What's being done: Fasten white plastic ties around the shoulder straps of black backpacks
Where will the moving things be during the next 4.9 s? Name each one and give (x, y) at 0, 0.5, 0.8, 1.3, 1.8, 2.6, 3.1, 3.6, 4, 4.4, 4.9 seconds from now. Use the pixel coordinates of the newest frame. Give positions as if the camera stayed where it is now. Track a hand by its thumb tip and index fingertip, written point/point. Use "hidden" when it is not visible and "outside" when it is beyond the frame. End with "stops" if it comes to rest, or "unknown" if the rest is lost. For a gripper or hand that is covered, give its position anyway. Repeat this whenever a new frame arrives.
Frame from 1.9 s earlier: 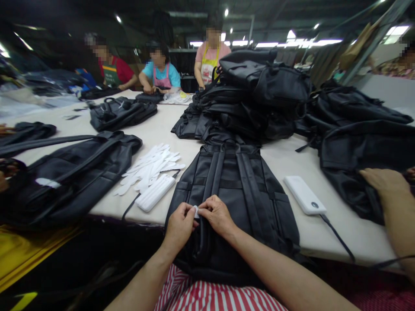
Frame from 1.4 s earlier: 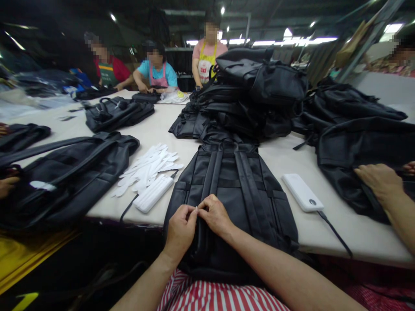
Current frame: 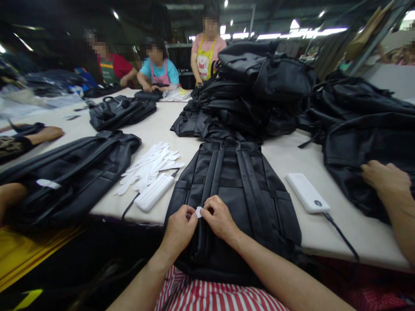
white plastic tie: hidden hidden hidden hidden hidden hidden hidden hidden hidden (155, 169) (165, 169)
left hand: (196, 213)/(195, 216) (197, 211)/(200, 217) (196, 212)/(197, 217) (192, 207)/(193, 211) (191, 203)/(191, 207) (191, 206)/(192, 209) (187, 206)/(189, 210) (171, 211)/(177, 209) (167, 203)/(173, 205) (167, 206)/(173, 205) (168, 189)/(176, 185)
right hand: (203, 210)/(205, 214) (207, 210)/(207, 215) (207, 208)/(208, 213) (209, 208)/(209, 214) (209, 205)/(209, 209) (206, 203)/(209, 193) (198, 209)/(204, 194) (213, 191)/(220, 177) (163, 164)/(161, 162) (160, 166)/(163, 168) (185, 170)/(178, 162)

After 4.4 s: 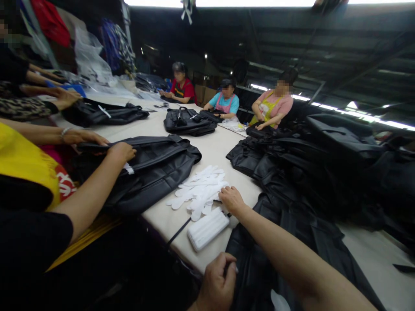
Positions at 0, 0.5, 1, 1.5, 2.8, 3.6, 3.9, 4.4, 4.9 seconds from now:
black backpack: (295, 259) (295, 259) (295, 259) (295, 259) (295, 259) (295, 259) (284, 285) (285, 288) (284, 289)
white plastic tie: (214, 196) (257, 222) outside outside outside outside outside outside outside
left hand: (233, 264)/(237, 264) (263, 256)/(261, 249) outside outside outside outside outside outside outside
right hand: (221, 196)/(221, 199) (290, 242)/(277, 224) outside outside outside unknown

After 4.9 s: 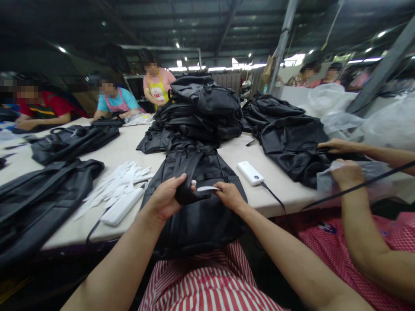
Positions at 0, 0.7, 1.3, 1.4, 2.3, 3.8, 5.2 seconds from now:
white plastic tie: (211, 188) (213, 195) (212, 200) (213, 201) (218, 188) (214, 190) hidden
left hand: (189, 177)/(192, 179) (201, 202)/(206, 204) (204, 206)/(210, 204) (205, 208)/(211, 209) (207, 209)/(208, 203) (207, 205)/(211, 205) (204, 199)/(209, 201)
right hand: (212, 192)/(208, 192) (213, 199)/(208, 196) (211, 204)/(205, 199) (213, 206)/(207, 200) (211, 191)/(215, 181) (206, 190)/(208, 184) (221, 214)/(214, 216)

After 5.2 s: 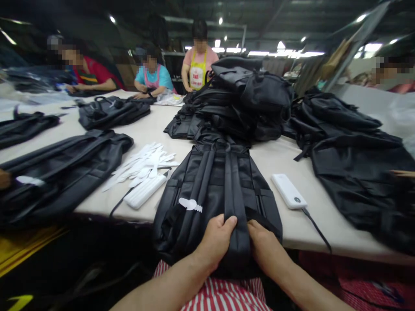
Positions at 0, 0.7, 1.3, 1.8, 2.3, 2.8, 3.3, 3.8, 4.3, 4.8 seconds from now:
white plastic tie: hidden (246, 229) (221, 209) (245, 219) (246, 207) (225, 206) stops
left hand: (237, 217)/(241, 219) (234, 218)/(235, 218) (234, 216)/(237, 214) (234, 216)/(235, 213) (235, 216)/(233, 208) (237, 218)/(234, 209) (236, 220)/(235, 213) (224, 207)/(224, 211) (228, 207)/(226, 211) (231, 210)/(224, 207)
right hand: (250, 237)/(240, 236) (233, 220)/(228, 219) (242, 217)/(241, 220) (254, 226)/(246, 213) (251, 211)/(246, 202) (236, 209)/(233, 206) (231, 206)/(229, 208) (230, 208)/(229, 210) (227, 209)/(229, 211) (234, 209)/(229, 203)

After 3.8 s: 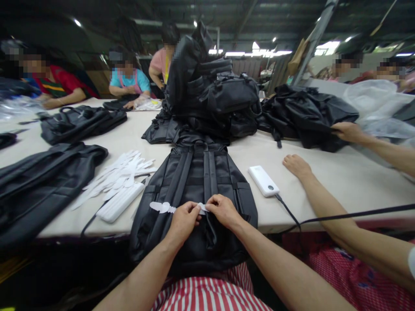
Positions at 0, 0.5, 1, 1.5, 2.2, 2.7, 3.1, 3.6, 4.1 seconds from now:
white plastic tie: (202, 207) (203, 206) (204, 206) (203, 207) (211, 208) (206, 203) stops
left hand: (201, 206)/(202, 210) (204, 205)/(204, 209) (207, 208)/(202, 205) (208, 211)/(203, 206) (205, 208)/(204, 214) (199, 200)/(200, 206) stops
right hand: (208, 206)/(207, 208) (206, 207)/(207, 208) (212, 206)/(207, 201) (208, 207)/(208, 208) (217, 206)/(217, 211) (215, 199)/(218, 211) (207, 204)/(210, 211) (212, 205)/(217, 214) (209, 201)/(212, 209)

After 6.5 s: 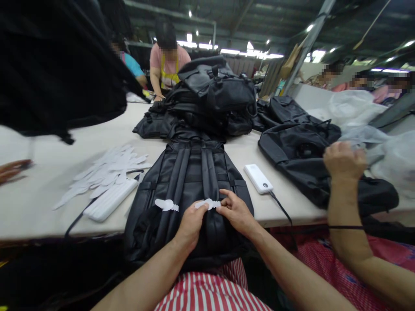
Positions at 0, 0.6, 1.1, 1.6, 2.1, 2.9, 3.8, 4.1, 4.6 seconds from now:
black backpack: (191, 200) (191, 200) (191, 200) (193, 203) (188, 199) (192, 190) (194, 182) (193, 182) (192, 187)
white plastic tie: (208, 204) (211, 202) (202, 212) stops
left hand: (210, 203)/(211, 201) (213, 205)/(207, 199) (185, 218)/(187, 210) (145, 279)/(149, 265) (168, 267)/(177, 248) (198, 238)/(203, 228) (180, 229)/(190, 214) (183, 225)/(191, 214) (136, 254)/(136, 236)
right hand: (218, 209)/(219, 191) (216, 196)/(223, 199) (230, 203)/(226, 194) (224, 264)/(225, 246) (225, 229)/(222, 213) (230, 232)/(230, 228) (233, 217)/(230, 216) (211, 240)/(200, 225) (196, 229)/(190, 219)

